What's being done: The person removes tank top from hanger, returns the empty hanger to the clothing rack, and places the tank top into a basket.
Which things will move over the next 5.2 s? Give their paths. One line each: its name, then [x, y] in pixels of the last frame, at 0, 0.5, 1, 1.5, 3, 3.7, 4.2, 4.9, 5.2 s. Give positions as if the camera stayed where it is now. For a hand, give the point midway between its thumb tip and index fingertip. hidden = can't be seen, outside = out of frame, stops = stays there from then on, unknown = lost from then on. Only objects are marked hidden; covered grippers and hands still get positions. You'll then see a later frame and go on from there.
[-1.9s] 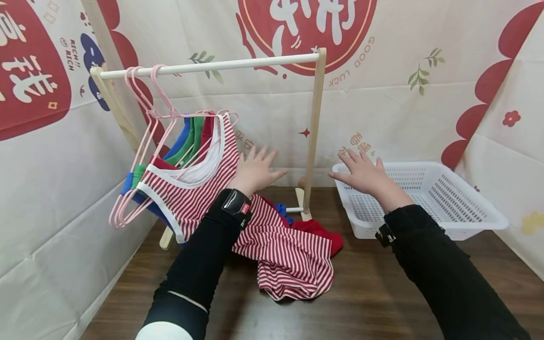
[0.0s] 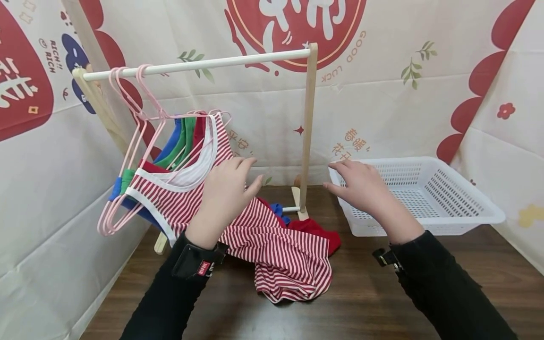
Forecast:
red and white striped tank top: [246, 227] [246, 227] [246, 227] [246, 227] [234, 219] [236, 211] [236, 211] [243, 219] [252, 224]
pink hanger: [163, 122] [163, 122] [163, 122] [163, 122] [169, 122] [180, 109] [176, 112] [196, 124] [212, 130]
left hand: [267, 169] [236, 173] [205, 172] [178, 168] [151, 185] [159, 178] [156, 185] [165, 194] [175, 195]
right hand: [335, 175] [336, 181] [334, 186] [333, 189] [332, 193] [333, 194] [333, 187] [337, 184] [341, 181]

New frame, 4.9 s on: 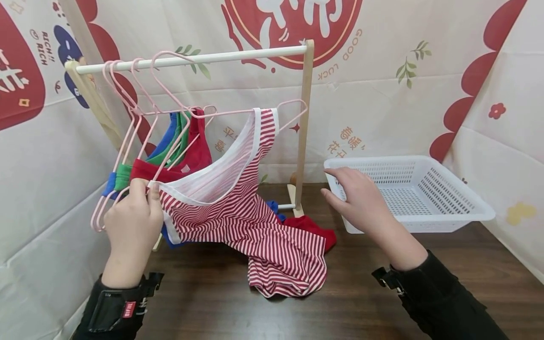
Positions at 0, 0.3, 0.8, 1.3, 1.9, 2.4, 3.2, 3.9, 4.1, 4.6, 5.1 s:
red and white striped tank top: [241, 212] [248, 217] [257, 223] [266, 234] [272, 240] [279, 242] [277, 241] [274, 239] [275, 238] [275, 238] [278, 245]
pink hanger: [192, 120] [208, 126] [233, 140] [258, 158] [282, 167] [304, 176] [312, 173] [323, 170] [325, 169] [324, 168] [318, 170]
left hand: [161, 189] [170, 191] [188, 195] [204, 202] [226, 206] [246, 209] [241, 207] [220, 198] [218, 196] [221, 189] [232, 189]
right hand: [333, 181] [336, 178] [339, 176] [339, 173] [333, 181] [332, 183] [339, 181] [347, 178] [349, 178] [349, 179] [343, 180]

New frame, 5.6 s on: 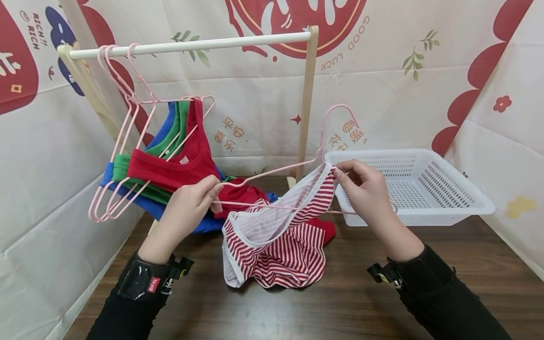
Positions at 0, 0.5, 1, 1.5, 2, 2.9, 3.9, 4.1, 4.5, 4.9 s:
pink hanger: [318, 162] [302, 155] [281, 145] [271, 144] [256, 141] [242, 143] [226, 117] [228, 108] [236, 92] [251, 86]
left hand: [231, 194] [211, 190] [187, 186] [176, 187] [160, 187] [144, 192] [147, 184] [158, 181] [178, 172] [198, 161]
right hand: [342, 172] [344, 171] [347, 171] [349, 173] [347, 172] [345, 176] [337, 189] [336, 192] [331, 199] [328, 205]

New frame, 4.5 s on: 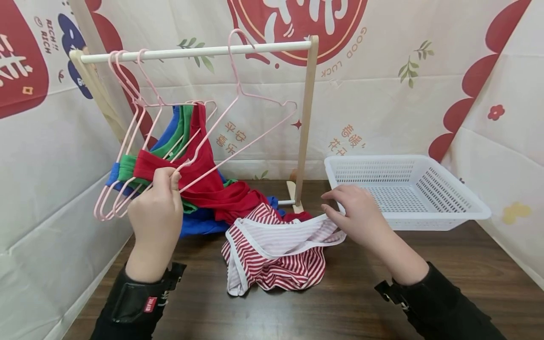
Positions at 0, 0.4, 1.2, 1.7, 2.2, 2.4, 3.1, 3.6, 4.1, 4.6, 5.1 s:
red and white striped tank top: [277, 249] [277, 249] [277, 249] [277, 249] [277, 249] [277, 249] [277, 249] [270, 251] [269, 251] [277, 247] [293, 225]
pink hanger: [241, 98] [255, 92] [269, 100] [273, 101] stops
left hand: [184, 175] [203, 165] [221, 162] [227, 167] [223, 178] [218, 184] [225, 205] [232, 216] [235, 218] [242, 215] [256, 213]
right hand: [331, 203] [328, 208] [324, 213] [321, 212] [309, 221] [303, 229] [285, 255] [281, 258] [288, 247] [302, 225] [321, 203]

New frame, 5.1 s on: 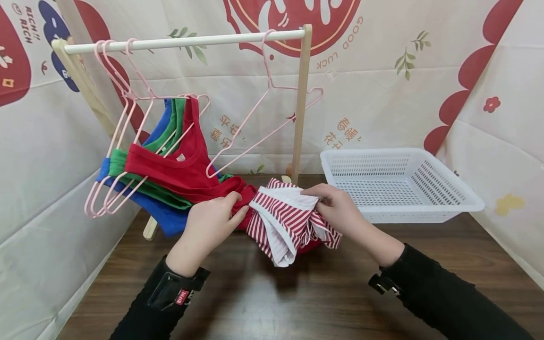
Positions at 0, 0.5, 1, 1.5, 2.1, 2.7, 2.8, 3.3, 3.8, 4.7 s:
red and white striped tank top: [289, 220] [310, 187] [337, 165] [356, 157] [367, 173] [365, 184] [360, 184] [351, 179] [362, 181] [362, 181]
left hand: [251, 208] [266, 195] [284, 191] [292, 192] [299, 197] [295, 200] [295, 202] [291, 202] [291, 206] [259, 193]
right hand: [317, 198] [344, 167] [377, 145] [398, 141] [406, 157] [398, 170] [391, 173] [359, 186] [350, 192] [335, 195]

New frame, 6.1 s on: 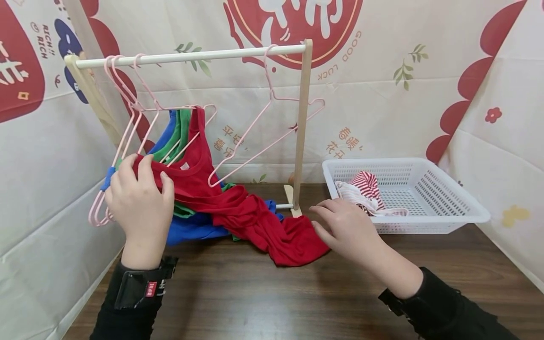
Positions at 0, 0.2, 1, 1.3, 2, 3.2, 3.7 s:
red tank top: [219, 200] [220, 200] [221, 199] [224, 193] [234, 191] [238, 201] [245, 208]
pink hanger: [159, 111] [161, 112] [165, 110] [173, 105] [192, 101] [209, 133] [220, 156]
left hand: [165, 164] [159, 162] [154, 179] [162, 173] [168, 171] [178, 186] [185, 196]
right hand: [321, 217] [319, 217] [318, 219] [317, 217] [320, 211] [329, 206] [337, 203]

